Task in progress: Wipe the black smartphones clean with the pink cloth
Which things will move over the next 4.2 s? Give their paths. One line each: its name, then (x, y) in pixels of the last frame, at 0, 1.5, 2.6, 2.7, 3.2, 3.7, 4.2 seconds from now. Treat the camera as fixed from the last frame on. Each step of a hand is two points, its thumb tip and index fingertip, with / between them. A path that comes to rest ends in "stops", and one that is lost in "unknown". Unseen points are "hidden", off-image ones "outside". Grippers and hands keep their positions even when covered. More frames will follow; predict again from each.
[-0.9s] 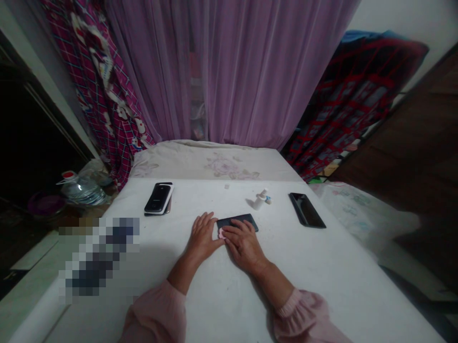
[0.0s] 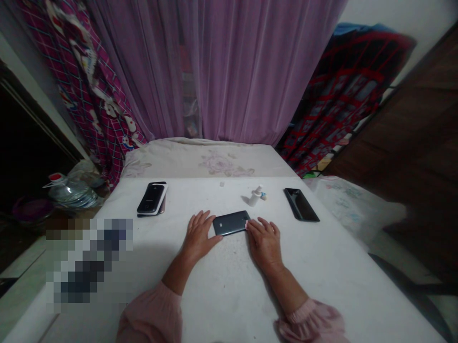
pink cloth: (248, 224) (250, 222) (226, 223) (224, 224) (247, 215) (221, 222) (248, 215)
left hand: (218, 235)/(215, 217) (218, 234)/(215, 215) (221, 229)/(225, 223) stops
right hand: (250, 230)/(244, 223) (252, 226)/(247, 219) (233, 231)/(226, 220) (230, 232)/(223, 220) (255, 224)/(247, 212) (223, 231)/(218, 220) (256, 224)/(249, 211)

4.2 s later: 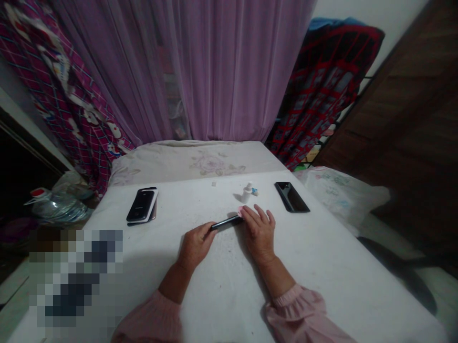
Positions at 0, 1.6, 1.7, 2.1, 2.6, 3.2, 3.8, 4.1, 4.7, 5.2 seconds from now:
black smartphone: (227, 222) (230, 220) (229, 220) (230, 220) (233, 225) (231, 229) (229, 228) (227, 229) stops
pink cloth: (240, 212) (246, 221) (246, 220) (246, 217) (251, 218) (256, 220) (244, 237) (248, 222) (240, 225) (238, 220)
left hand: (214, 231)/(217, 225) (213, 230)/(217, 225) (213, 230)/(216, 225) (213, 230)/(216, 225) (213, 233)/(219, 227) (221, 244)/(218, 230) (220, 242)/(216, 223) (222, 244)/(217, 224) (221, 243)/(217, 224) (217, 243)/(217, 223)

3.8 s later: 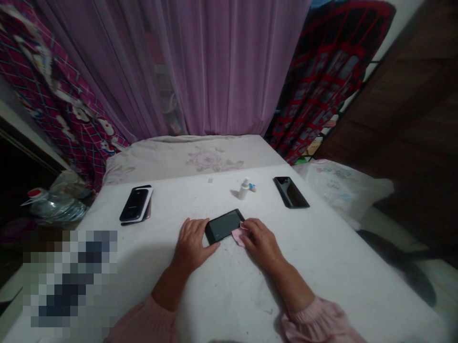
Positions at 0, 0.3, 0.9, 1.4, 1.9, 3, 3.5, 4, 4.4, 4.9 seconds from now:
pink cloth: (240, 235) (245, 219) (236, 223) (234, 218) (212, 223) (208, 228) (224, 235) (239, 221) (220, 223) (236, 222)
left hand: (215, 240)/(211, 221) (217, 242)/(212, 223) (216, 242)/(212, 222) (212, 241)/(212, 221) (211, 238)/(205, 211) (208, 240)/(204, 210) (212, 243)/(206, 211) (211, 242)/(207, 211) (212, 242)/(208, 213) (228, 233)/(231, 222)
right hand: (243, 234)/(240, 226) (249, 215)/(249, 211) (238, 230)/(234, 224) (234, 222)/(231, 217) (214, 235)/(212, 220) (211, 237)/(205, 227) (227, 249)/(222, 237) (242, 230)/(239, 218) (229, 228)/(221, 218) (251, 218)/(244, 216)

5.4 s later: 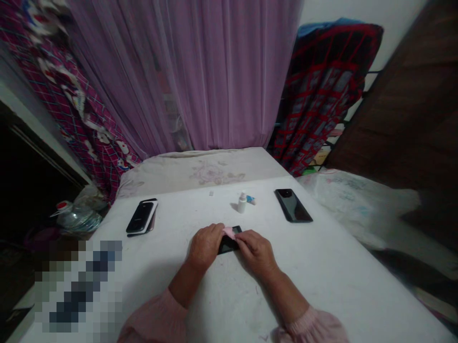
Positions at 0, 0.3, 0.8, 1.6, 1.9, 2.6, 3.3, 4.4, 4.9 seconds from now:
black smartphone: (225, 241) (225, 241) (225, 241) (223, 241) (225, 241) (221, 232) (223, 232) (217, 229) (213, 229)
pink cloth: (230, 232) (228, 238) (230, 242) (210, 245) (209, 243) (211, 231) (210, 225) (207, 224) (218, 235)
left hand: (221, 232)/(224, 231) (223, 237)/(226, 235) (231, 245)/(232, 238) (212, 260)/(219, 248) (213, 254)/(217, 248) (215, 241)/(220, 235) (219, 240)/(220, 226) (216, 231)/(213, 218) (229, 247)/(225, 230)
right hand: (239, 239)/(233, 235) (239, 239)/(232, 234) (235, 244)/(230, 242) (242, 237)/(235, 229) (233, 253)/(230, 230) (227, 243)/(227, 225) (227, 244)/(227, 225) (228, 245)/(231, 219) (227, 243)/(231, 220)

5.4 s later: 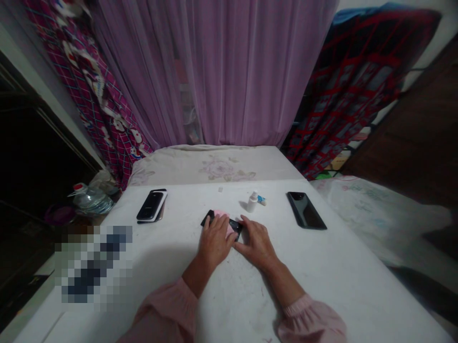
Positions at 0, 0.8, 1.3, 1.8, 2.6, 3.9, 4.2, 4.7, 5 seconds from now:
pink cloth: (224, 223) (234, 224) (226, 233) (224, 230) (206, 226) (232, 216) (229, 227) (230, 216) (233, 220)
left hand: (235, 231)/(231, 217) (238, 237)/(242, 227) (226, 249)/(236, 239) (223, 246)/(232, 237) (207, 242)/(214, 228) (235, 229)/(241, 221) (231, 244)/(238, 233) (236, 228)/(241, 221) (237, 233)/(242, 224)
right hand: (236, 240)/(240, 216) (235, 239)/(240, 216) (235, 241)/(239, 216) (235, 242)/(239, 216) (239, 238)/(241, 217) (243, 234)/(238, 226) stops

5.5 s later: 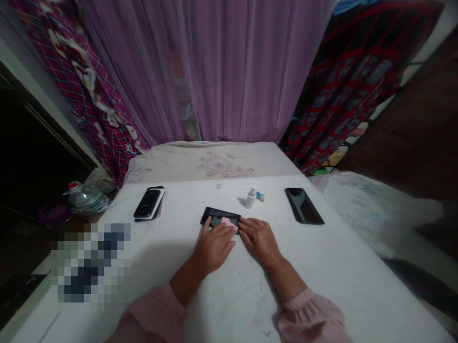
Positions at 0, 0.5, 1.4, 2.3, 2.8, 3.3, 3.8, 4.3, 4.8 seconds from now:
pink cloth: (228, 225) (226, 213) (209, 213) (224, 217) (205, 220) (213, 223) (229, 223) (225, 216) (205, 219)
left hand: (234, 241)/(239, 231) (233, 225)/(237, 218) (215, 220)/(219, 213) (229, 227)/(234, 221) (211, 232)/(218, 221) (217, 237)/(224, 227) (233, 237)/(240, 229) (227, 227)/(235, 221) (208, 232)/(216, 223)

